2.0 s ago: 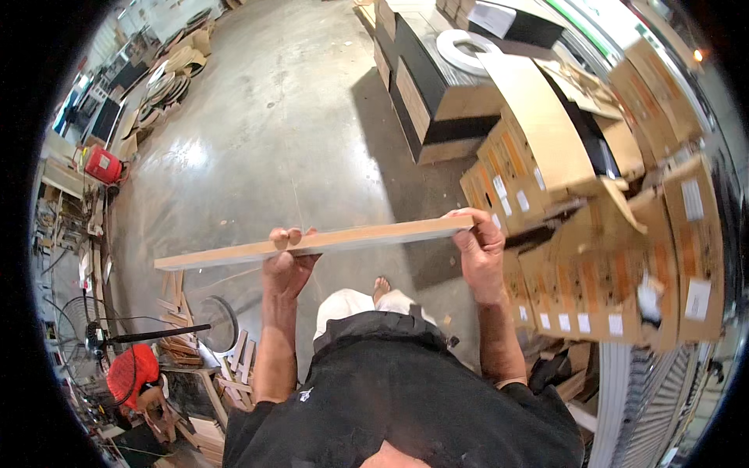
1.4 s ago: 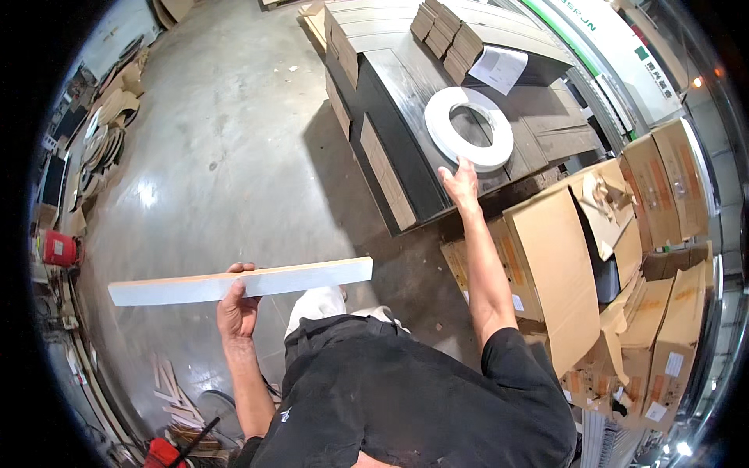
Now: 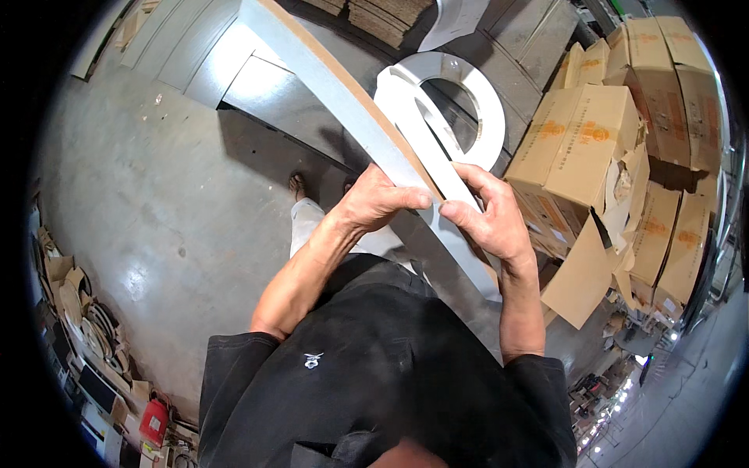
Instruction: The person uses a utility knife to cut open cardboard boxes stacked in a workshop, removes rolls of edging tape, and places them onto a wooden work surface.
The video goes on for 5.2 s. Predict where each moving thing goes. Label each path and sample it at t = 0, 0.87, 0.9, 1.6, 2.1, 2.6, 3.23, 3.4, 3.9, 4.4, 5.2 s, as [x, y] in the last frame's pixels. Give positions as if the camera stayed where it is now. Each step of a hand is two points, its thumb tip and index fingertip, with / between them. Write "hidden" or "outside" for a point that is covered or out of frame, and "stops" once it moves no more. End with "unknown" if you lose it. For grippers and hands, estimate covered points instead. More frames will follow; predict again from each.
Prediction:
long white laminated wood strip: [392, 158] [398, 143] [397, 144] [313, 167] [311, 179] [333, 167] [401, 132] [367, 148] [304, 161] [420, 178] [539, 231]
white edging tape roll: [424, 140] [425, 121] [424, 121] [553, 120] [504, 94] stops
white edging tape roll: [447, 112] [447, 112] [447, 112] [447, 112] [435, 120] [447, 119] [442, 123] [455, 136] [430, 138] [438, 137] [438, 137]
torn cardboard box with a loose flap: [579, 175] [579, 175] [579, 175] [579, 175] [579, 175] [579, 175] [579, 175] [579, 175] [579, 175] [579, 175] [596, 209]
left hand: [431, 198]/[438, 157] [427, 151]/[422, 129] [426, 151]/[421, 129] [313, 155]/[314, 150] [314, 173]/[314, 166] [352, 169]/[348, 157] [425, 160]/[424, 142] [379, 162]/[375, 151] [317, 169]/[311, 156] [427, 204]/[428, 183] [527, 278]/[533, 245]
right hand: [442, 208]/[445, 170] [443, 185]/[440, 148] [442, 185]/[439, 149] [573, 129]/[565, 131] [401, 159]/[432, 121] [432, 168]/[444, 139] [460, 184]/[460, 148] [433, 192]/[446, 152] [410, 195]/[428, 171] [461, 286]/[468, 275] [582, 323]/[587, 311]

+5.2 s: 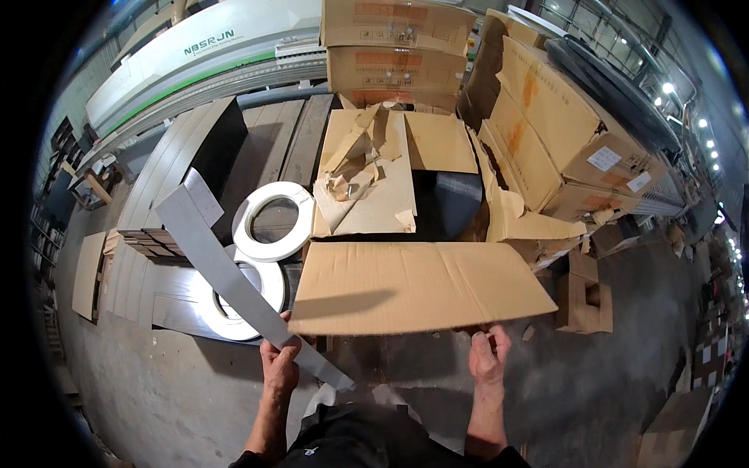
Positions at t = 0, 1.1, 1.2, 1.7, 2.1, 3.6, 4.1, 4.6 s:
long white laminated wood strip: [249, 302] [321, 189] [327, 188] [323, 190] [329, 186] [325, 179] [321, 181] [326, 185]
torn cardboard box with a loose flap: [404, 216] [405, 175] stops
left hand: [295, 345]/[287, 314] [329, 191]/[334, 186] [333, 188]/[338, 184] [330, 193]/[329, 190] [332, 195]/[334, 193] [330, 192]/[332, 188] [329, 192]/[329, 191] [330, 199]/[331, 200]
right hand: [476, 335]/[475, 316] [421, 214]/[431, 196] [426, 195]/[435, 178] [400, 45]/[414, 37] [406, 37]/[413, 37] [393, 32]/[407, 41] [403, 29]/[410, 34] outside

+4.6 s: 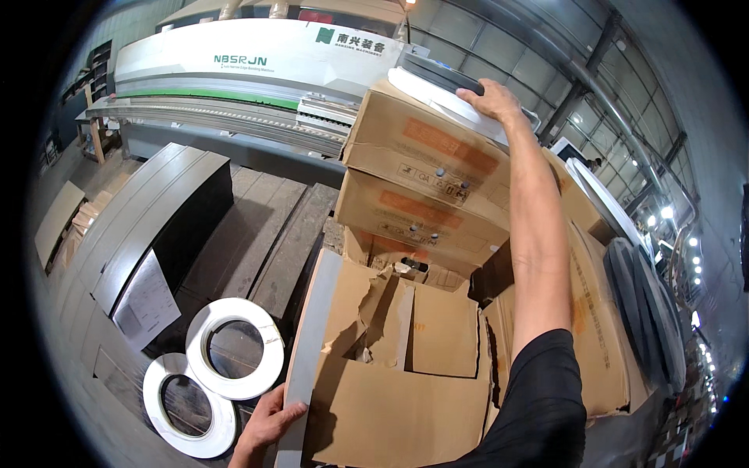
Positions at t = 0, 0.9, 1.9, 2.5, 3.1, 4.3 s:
left hand: [305, 405]/[305, 388] [307, 405]/[306, 393] [308, 405]/[304, 394] [308, 406]/[310, 391] [307, 405]/[304, 388] [280, 369]/[301, 401]
right hand: [459, 93]/[481, 84] [457, 89]/[464, 78] [534, 123]/[536, 114] [542, 144]/[540, 112] [496, 135]/[495, 134] [490, 131]/[495, 126]

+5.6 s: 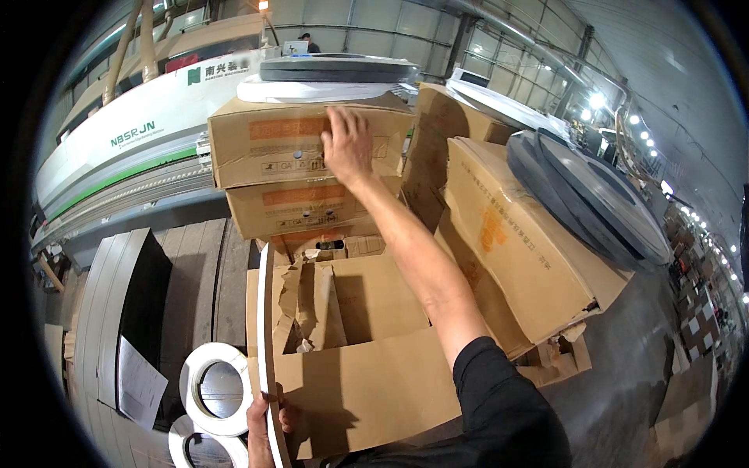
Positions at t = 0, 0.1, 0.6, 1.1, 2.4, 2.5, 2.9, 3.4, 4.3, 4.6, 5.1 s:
long white laminated wood strip: [266, 369] [267, 367] [264, 371] [268, 387] outside outside outside outside outside outside [540, 401]
torn cardboard box with a loose flap: [357, 345] [357, 345] [357, 345] [357, 345] [357, 345] [351, 398] [353, 334] [413, 403] stops
left hand: [257, 390]/[276, 398] [257, 392]/[278, 397] [259, 395]/[276, 397] [267, 400]/[275, 396] outside outside outside outside outside outside [556, 414]/[546, 412]
right hand: [326, 134]/[332, 108] [327, 158]/[331, 133] [379, 183]/[385, 172] [358, 263]/[361, 253] outside outside [362, 386]/[372, 357] [469, 451]/[466, 441] [554, 317]/[561, 306] [556, 307]/[560, 304] [562, 312]/[565, 308]

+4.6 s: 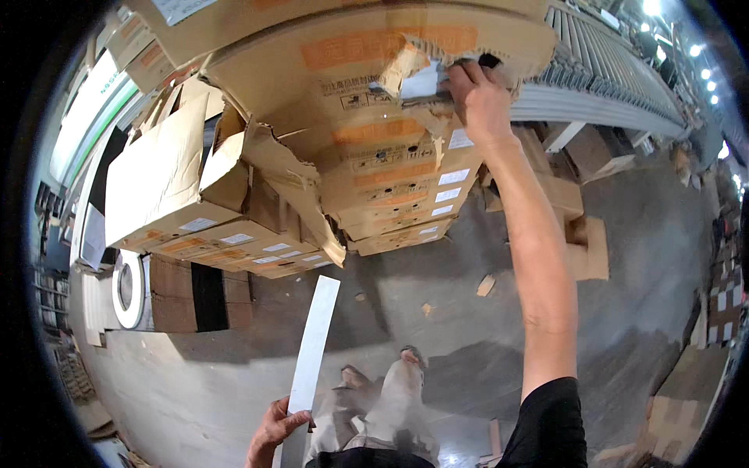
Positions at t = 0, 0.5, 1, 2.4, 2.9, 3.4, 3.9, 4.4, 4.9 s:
long white laminated wood strip: [304, 380] [441, 275] [502, 197] [465, 352] [435, 399] [423, 400] [401, 414] [324, 416] [147, 327]
left hand: [310, 413]/[311, 408] [461, 313]/[454, 303] [513, 247]/[511, 233] [480, 366]/[465, 351] [449, 414]/[439, 402] [436, 412]/[427, 396] [413, 424]/[402, 406] [345, 421]/[324, 395] [193, 356]/[173, 346]
right hand: [451, 85]/[455, 77] [451, 85]/[450, 74] [453, 73]/[451, 62] [463, 121]/[448, 92] [460, 138]/[449, 105] [462, 145]/[455, 118] [449, 107]/[445, 65] unknown

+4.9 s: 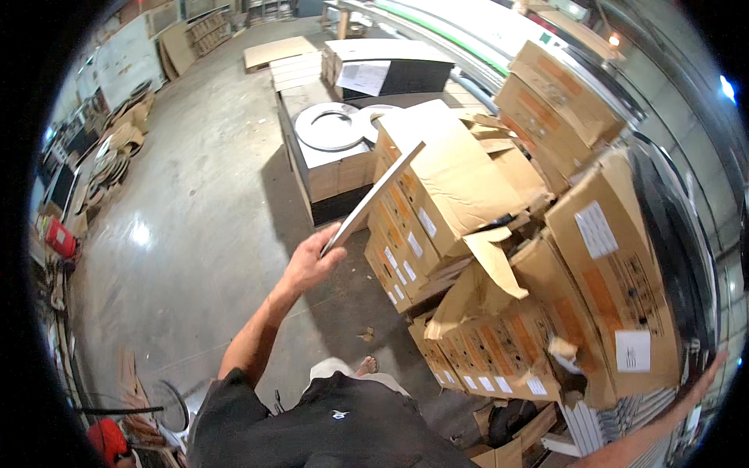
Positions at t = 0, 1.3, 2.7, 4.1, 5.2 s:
long white laminated wood strip: [357, 214] [349, 127] stops
large dark gray edging tape roll: [685, 246] [684, 251] [651, 163] [578, 93] [365, 38]
left hand: [339, 253]/[334, 227] [415, 97]/[417, 88] [613, 108]/[619, 115] [539, 135]/[548, 145] [331, 36]/[335, 39]
right hand: [713, 346]/[720, 338] [718, 346]/[713, 350] [716, 296]/[703, 298] [559, 39]/[602, 45] [415, 34]/[420, 35]

